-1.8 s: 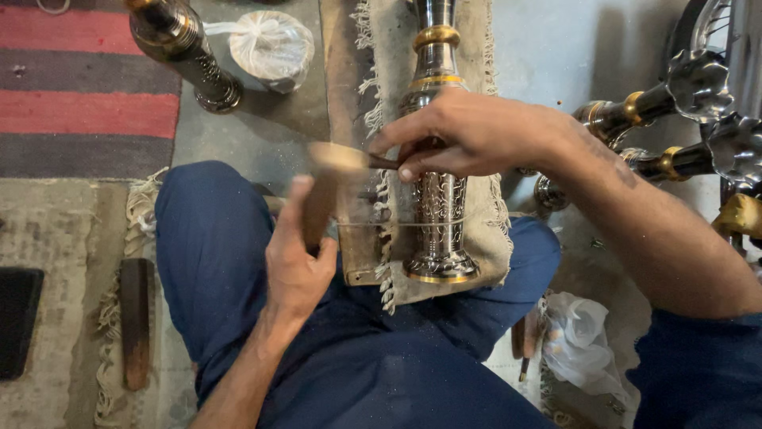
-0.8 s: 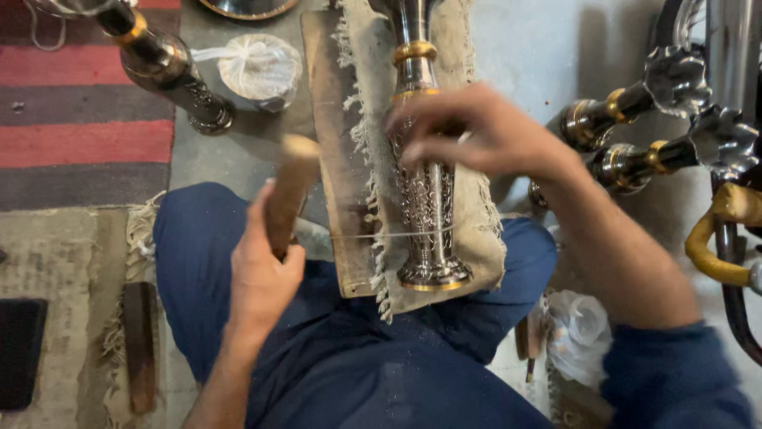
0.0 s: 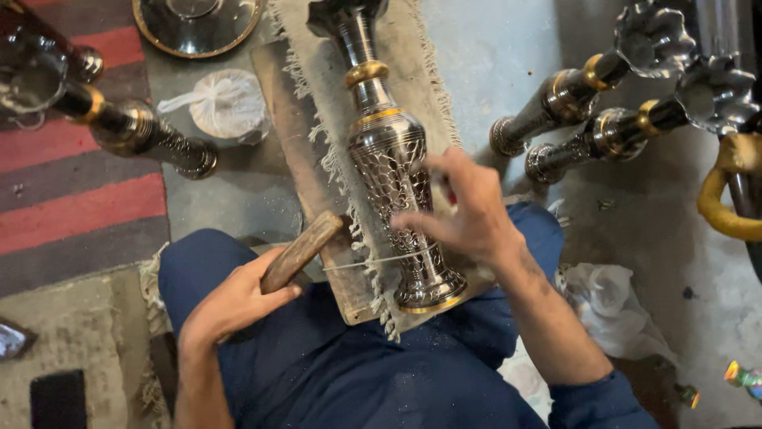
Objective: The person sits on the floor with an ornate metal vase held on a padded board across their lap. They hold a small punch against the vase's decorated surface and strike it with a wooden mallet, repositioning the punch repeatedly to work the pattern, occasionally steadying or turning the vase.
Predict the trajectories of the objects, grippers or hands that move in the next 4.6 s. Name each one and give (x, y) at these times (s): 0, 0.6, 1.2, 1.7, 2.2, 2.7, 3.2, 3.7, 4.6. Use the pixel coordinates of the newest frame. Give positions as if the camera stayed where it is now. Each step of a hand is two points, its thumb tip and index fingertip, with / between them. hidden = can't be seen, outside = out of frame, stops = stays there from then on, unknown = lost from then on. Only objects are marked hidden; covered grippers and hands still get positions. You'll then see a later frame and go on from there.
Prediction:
wooden mallet stick: (286, 266) (274, 277) (274, 277) (284, 267) (264, 218) (275, 157) (295, 147) (294, 147) (302, 120)
small metal punch: (443, 187) (522, 203) (529, 220) (438, 172) (424, 172) (417, 170) stops
left hand: (296, 290)/(296, 247) (483, 297)/(502, 268) (469, 302)/(484, 289) (297, 282)/(279, 240) (286, 261)/(274, 218) (257, 195)/(281, 118) (263, 175)/(300, 99) (274, 175)/(305, 96) (277, 163)/(309, 87)
right hand: (410, 217)/(431, 172) (508, 197)/(518, 196) (539, 208)/(540, 192) (429, 189)/(427, 160) (418, 187)/(420, 149) (410, 190)/(416, 146) (410, 189)/(418, 148) (412, 191)/(420, 148) (413, 192)/(413, 151)

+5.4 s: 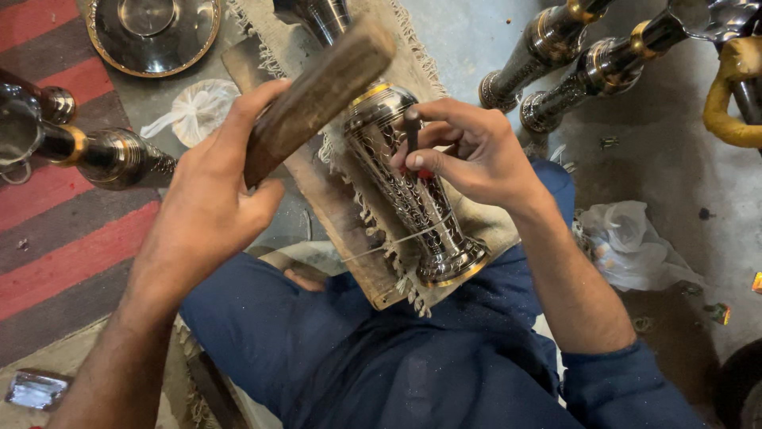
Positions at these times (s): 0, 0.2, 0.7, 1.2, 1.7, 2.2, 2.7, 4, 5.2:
wooden mallet stick: (292, 125) (284, 114) (273, 135) (273, 174) (317, 117) (332, 111) (296, 123) (314, 86) (298, 71)
small metal punch: (413, 141) (413, 141) (462, 118) (445, 155) (441, 155) (439, 152) (436, 155) (431, 160) (424, 146)
left hand: (272, 180)/(274, 80) (272, 177)/(272, 77) (262, 194)/(253, 112) (327, 211)/(301, 159) (292, 168)/(319, 73) (292, 149)/(339, 64) (281, 143)/(331, 65) (284, 138)/(327, 55) (290, 138)/(320, 41)
right hand: (414, 159)/(405, 114) (416, 159)/(406, 115) (449, 135)/(455, 93) (435, 174)/(444, 134) (430, 173)/(442, 133) (429, 170)/(441, 126) (425, 173)/(435, 133) (425, 178)/(425, 135) (421, 170)/(424, 122)

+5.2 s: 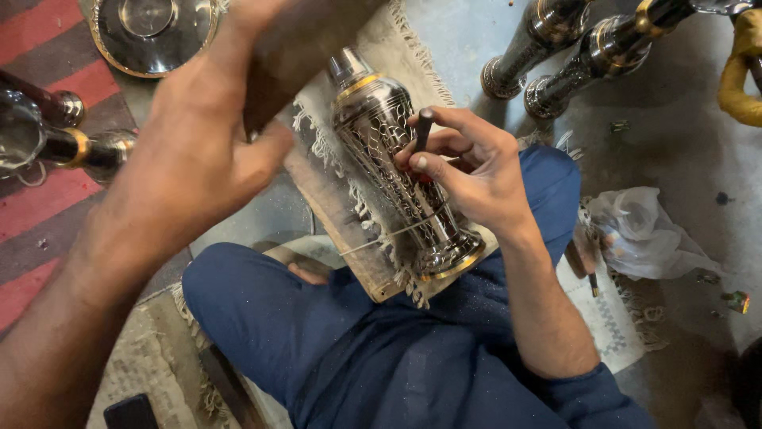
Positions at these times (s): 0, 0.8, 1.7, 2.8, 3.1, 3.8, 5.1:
wooden mallet stick: (286, 66) (261, 181) (235, 147) (247, 162) (283, 147) (320, 113) (286, 132)
small metal punch: (421, 137) (453, 154) (454, 158) (457, 158) (460, 152) (459, 152) (453, 152)
left hand: (283, 133)/(305, 34) (328, 205)/(292, 163) (299, 142)/(346, 79) (288, 139)/(340, 77) (304, 142)/(351, 58) (289, 148)/(331, 51) (293, 128)/(355, 60)
right hand: (420, 161)/(421, 113) (442, 172)/(453, 132) (442, 167)/(467, 131) (447, 167)/(468, 136) (448, 169)/(472, 129) (449, 171)/(460, 134) (443, 167)/(455, 129)

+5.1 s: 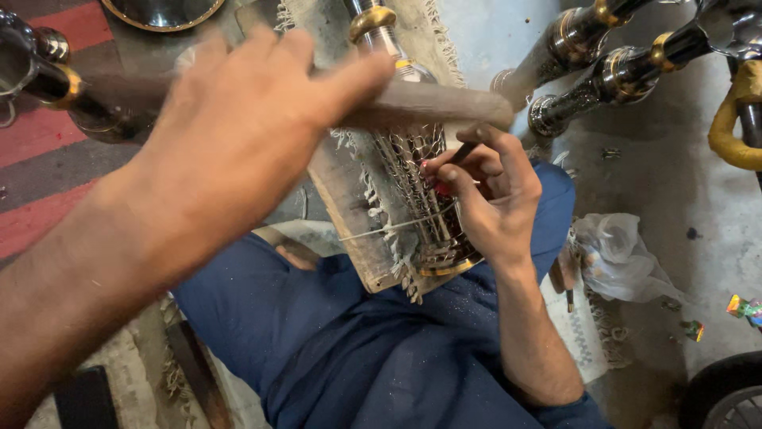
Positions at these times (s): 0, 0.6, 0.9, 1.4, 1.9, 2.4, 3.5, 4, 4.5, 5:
wooden mallet stick: (316, 102) (295, 100) (287, 169) (311, 236) (301, 251) (301, 251) (301, 251) (306, 223) (300, 227) (307, 272)
small metal punch: (461, 154) (473, 150) (488, 173) (526, 119) (531, 221) (570, 141) (403, 120) (392, 127) (405, 93) (414, 89)
engraved metal vase with gold bands: (407, 138) (407, 138) (407, 138) (407, 138) (401, 109) (402, 110) (400, 96) stops
left hand: (312, 103)/(389, 43) (290, 100)/(364, 40) (293, 219)/(280, 155) (325, 254)/(304, 202) (494, 238)/(496, 217) (489, 249)/(490, 232) (452, 236)/(448, 224) (324, 247)/(296, 221) (338, 254)/(310, 222) (372, 259)/(342, 236)
right hand: (448, 168)/(466, 132) (460, 161)/(483, 131) (457, 174)/(471, 149) (506, 102)/(509, 122) (517, 212)/(515, 209) (550, 132)/(565, 128) (422, 145)/(393, 115) (412, 145)/(375, 106) (416, 123)/(397, 84) (426, 117)/(402, 82)

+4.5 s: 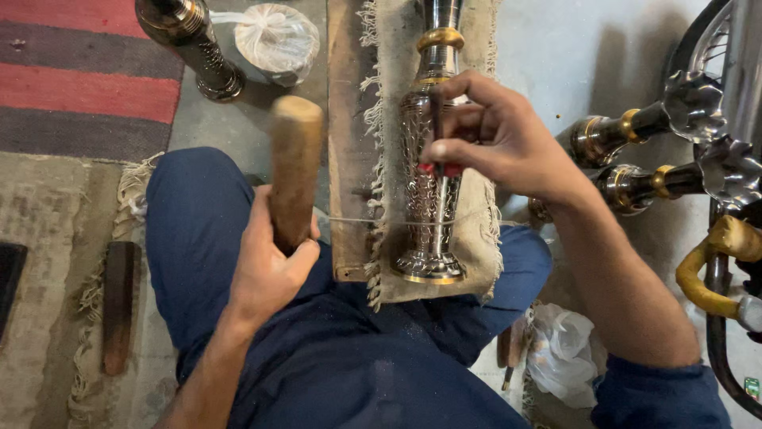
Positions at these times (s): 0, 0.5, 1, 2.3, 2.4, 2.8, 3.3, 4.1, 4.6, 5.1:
wooden mallet stick: (293, 191) (283, 229) (293, 199) (318, 160) (300, 148) (292, 148) (320, 161) (323, 159) (301, 154) (293, 156)
small metal punch: (437, 119) (447, 119) (416, 139) (408, 142) (408, 144) (407, 147) (414, 152) (414, 147) (402, 144) (396, 148)
left hand: (312, 238)/(301, 196) (343, 255)/(326, 220) (319, 246)/(303, 208) (297, 194)/(302, 124) (300, 191)/(273, 116) (298, 187)/(267, 115) (300, 191)/(312, 125) (304, 193)/(316, 122) (311, 194)/(288, 122) (291, 195)/(273, 124)
right hand: (436, 148)/(433, 109) (447, 146)/(438, 109) (420, 165)/(405, 119) (421, 170)/(402, 125) (423, 168)/(401, 126) (421, 175)/(402, 134) (423, 173)/(402, 140) (425, 169)/(401, 131) (414, 170)/(396, 127) (414, 174)/(392, 134)

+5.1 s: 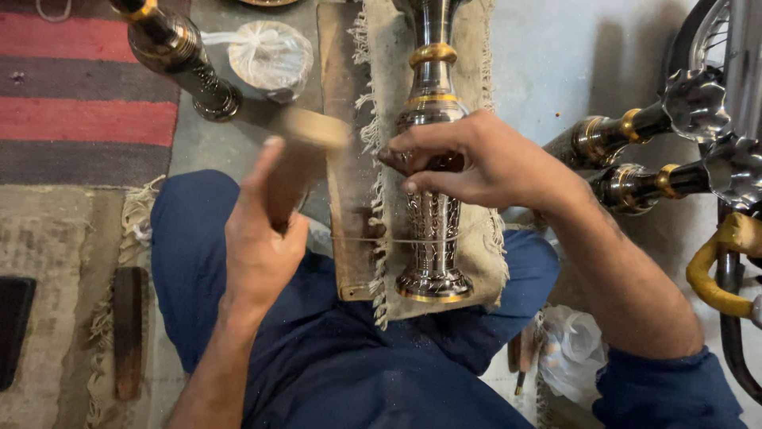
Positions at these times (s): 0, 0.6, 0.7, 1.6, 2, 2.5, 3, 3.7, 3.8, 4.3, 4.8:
wooden mallet stick: (292, 179) (277, 184) (285, 182) (319, 181) (315, 167) (315, 180) (300, 175) (284, 165) (315, 178) (286, 192) (289, 196)
small metal punch: (395, 162) (400, 149) (397, 149) (404, 156) (402, 156) (406, 162) (404, 164) (398, 153) (397, 158) (422, 158) (407, 156)
left hand: (293, 213)/(270, 147) (302, 218)/(272, 172) (310, 224)/(278, 168) (304, 213)/(304, 147) (305, 210)/(296, 142) (299, 208)/(298, 145) (302, 205)/(271, 142) (310, 203)/(273, 149) (303, 210)/(298, 151) (300, 223)/(276, 172) (292, 233)/(270, 165)
right hand: (414, 186)/(390, 148) (414, 177)/(395, 135) (413, 177)/(393, 134) (419, 181)/(396, 136) (420, 182)/(393, 142) (423, 185)/(394, 147) (423, 187)/(396, 152) (412, 179)/(391, 139) (411, 181)/(389, 142) (434, 180)/(415, 145) (422, 180)/(398, 137)

